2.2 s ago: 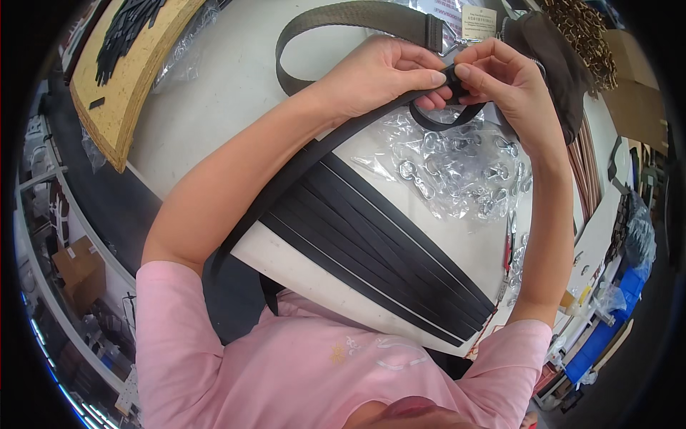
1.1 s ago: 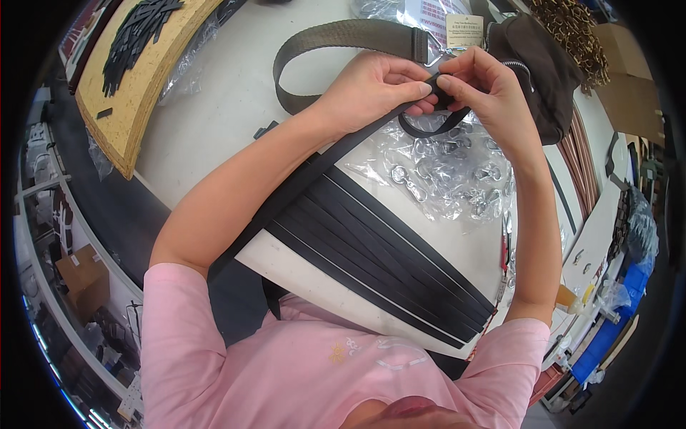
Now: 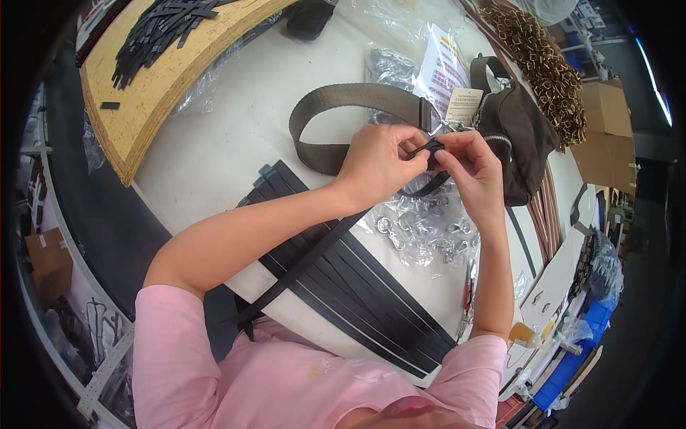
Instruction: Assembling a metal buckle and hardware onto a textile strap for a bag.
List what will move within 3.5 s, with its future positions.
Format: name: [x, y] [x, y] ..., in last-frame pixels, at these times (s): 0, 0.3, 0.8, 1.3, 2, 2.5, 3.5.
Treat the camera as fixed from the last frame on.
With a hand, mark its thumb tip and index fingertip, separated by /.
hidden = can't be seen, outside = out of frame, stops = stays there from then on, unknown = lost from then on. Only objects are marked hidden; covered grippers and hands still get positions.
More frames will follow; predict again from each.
right hand: [438, 152]/[441, 145] [437, 154]/[444, 147] [438, 154]/[448, 133] [436, 164]/[434, 143] stops

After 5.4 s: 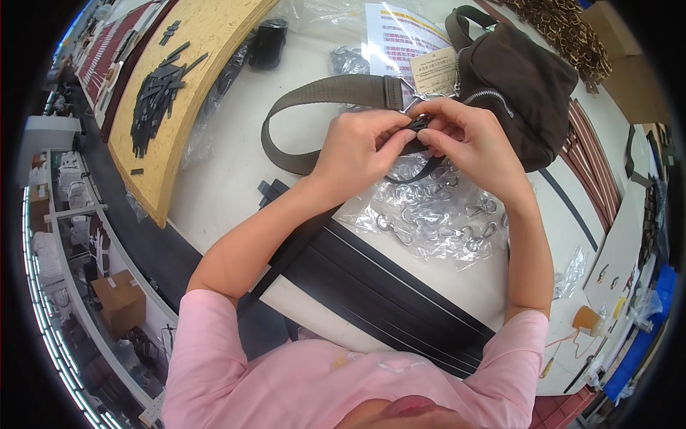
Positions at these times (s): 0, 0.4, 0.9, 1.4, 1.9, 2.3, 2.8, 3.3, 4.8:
silver snap hook: [422, 120] [414, 107] [417, 116] [419, 118] [427, 117] [421, 113] [423, 107] [418, 114] hidden
left hand: [405, 137]/[406, 123] [398, 123]/[405, 122] [396, 130]/[404, 123] [399, 136]/[405, 123] [412, 134]/[413, 127] [406, 132]/[418, 135] [410, 127]/[418, 131] [409, 132]/[419, 132] [404, 139]/[413, 132]
right hand: [427, 137]/[419, 118] [423, 131]/[417, 98] [431, 133]/[414, 111] [427, 137]/[415, 120] [423, 129]/[417, 117] [421, 119]/[416, 111] [428, 110]/[418, 97] [423, 117]/[417, 111] [418, 122]/[417, 117]

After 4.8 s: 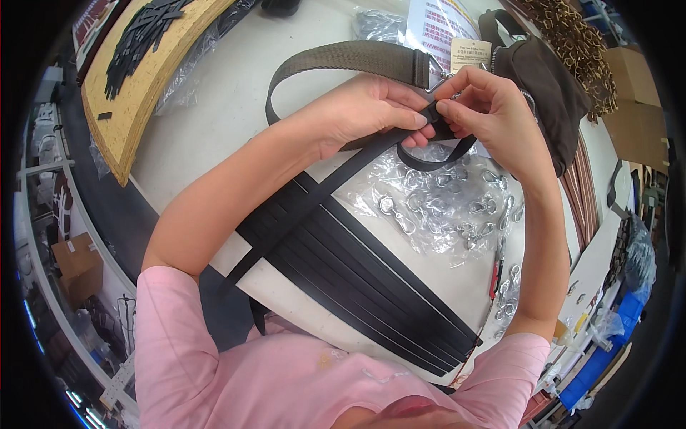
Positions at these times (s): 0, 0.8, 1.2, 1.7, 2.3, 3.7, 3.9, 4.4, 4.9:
long black strap: [432, 113] [433, 115] [434, 116] [433, 115] [433, 115] [437, 112] [446, 112] stops
left hand: [425, 120]/[430, 116] [427, 120]/[431, 115] [426, 119]/[430, 115] [427, 119]/[430, 115] [429, 121]/[431, 115] [434, 117]/[435, 117] stops
right hand: [444, 106]/[442, 102] [443, 106]/[442, 105] [442, 107]/[442, 106] [441, 106]/[441, 105] [443, 108]/[443, 104] [450, 114]/[446, 104] [458, 121]/[463, 104] [457, 121]/[466, 101] [455, 126]/[448, 99]

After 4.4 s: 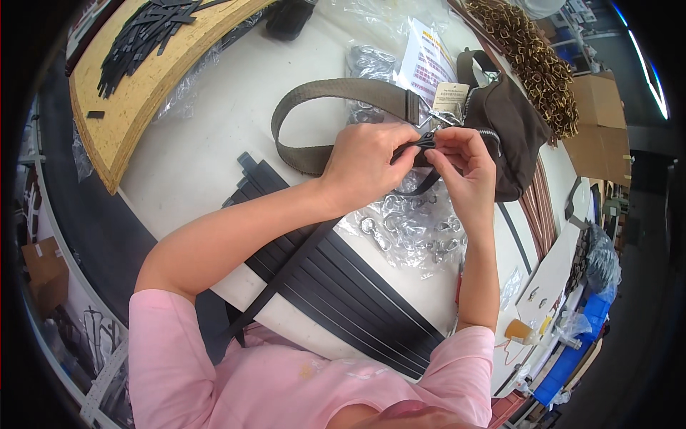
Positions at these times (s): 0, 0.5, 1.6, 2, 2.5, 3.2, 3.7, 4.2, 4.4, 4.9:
right hand: [429, 152]/[438, 134] [427, 156]/[423, 133] stops

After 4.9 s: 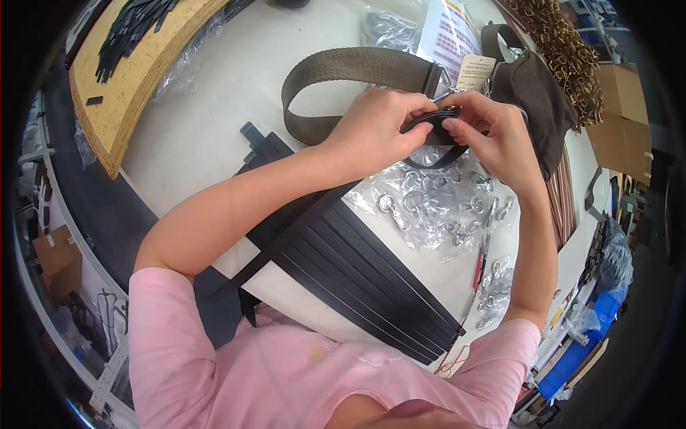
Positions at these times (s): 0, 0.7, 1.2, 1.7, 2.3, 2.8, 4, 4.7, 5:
long black strap: [434, 117] [441, 115] [444, 114] [440, 108] [416, 101] [447, 120] [452, 131] [448, 125] [446, 120]
silver snap hook: [454, 110] [454, 111] [455, 111] [457, 103] [433, 95] [462, 111] [462, 131] [459, 125] [457, 121]
left hand: [427, 130]/[431, 114] [433, 124]/[431, 113] [429, 122]/[433, 110] [434, 114]/[433, 111] [418, 111]/[421, 107] [432, 125]/[436, 114] [425, 137]/[429, 133] [428, 130]/[439, 121] [424, 126]/[436, 115]
right hand: [449, 125]/[446, 109] [450, 125]/[446, 109] [448, 125]/[446, 109] [493, 252]/[500, 237] [459, 396]/[474, 371] [461, 137]/[466, 96] [453, 140]/[456, 118] [448, 136]/[454, 112] [443, 133]/[449, 107]

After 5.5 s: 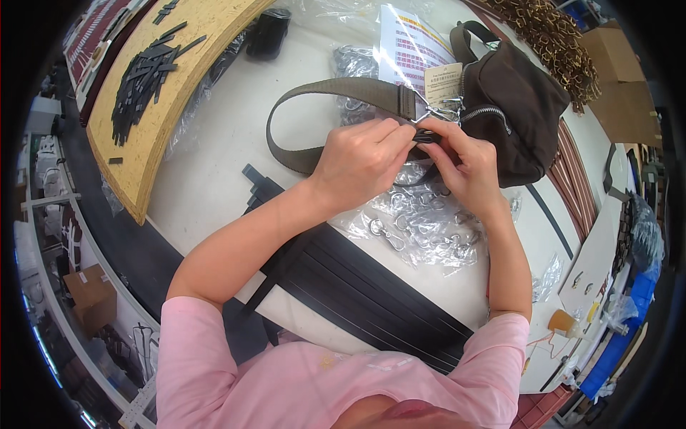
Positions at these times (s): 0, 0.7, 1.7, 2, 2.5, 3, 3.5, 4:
silver snap hook: [433, 135] [433, 132] [432, 128] [426, 118] [425, 126] [425, 131] [426, 135] [434, 135]
right hand: [425, 149]/[424, 123] [423, 146]/[423, 120] [424, 145]/[426, 119] [430, 144]/[432, 111] [426, 150]/[429, 127] [425, 153]/[428, 135] stops

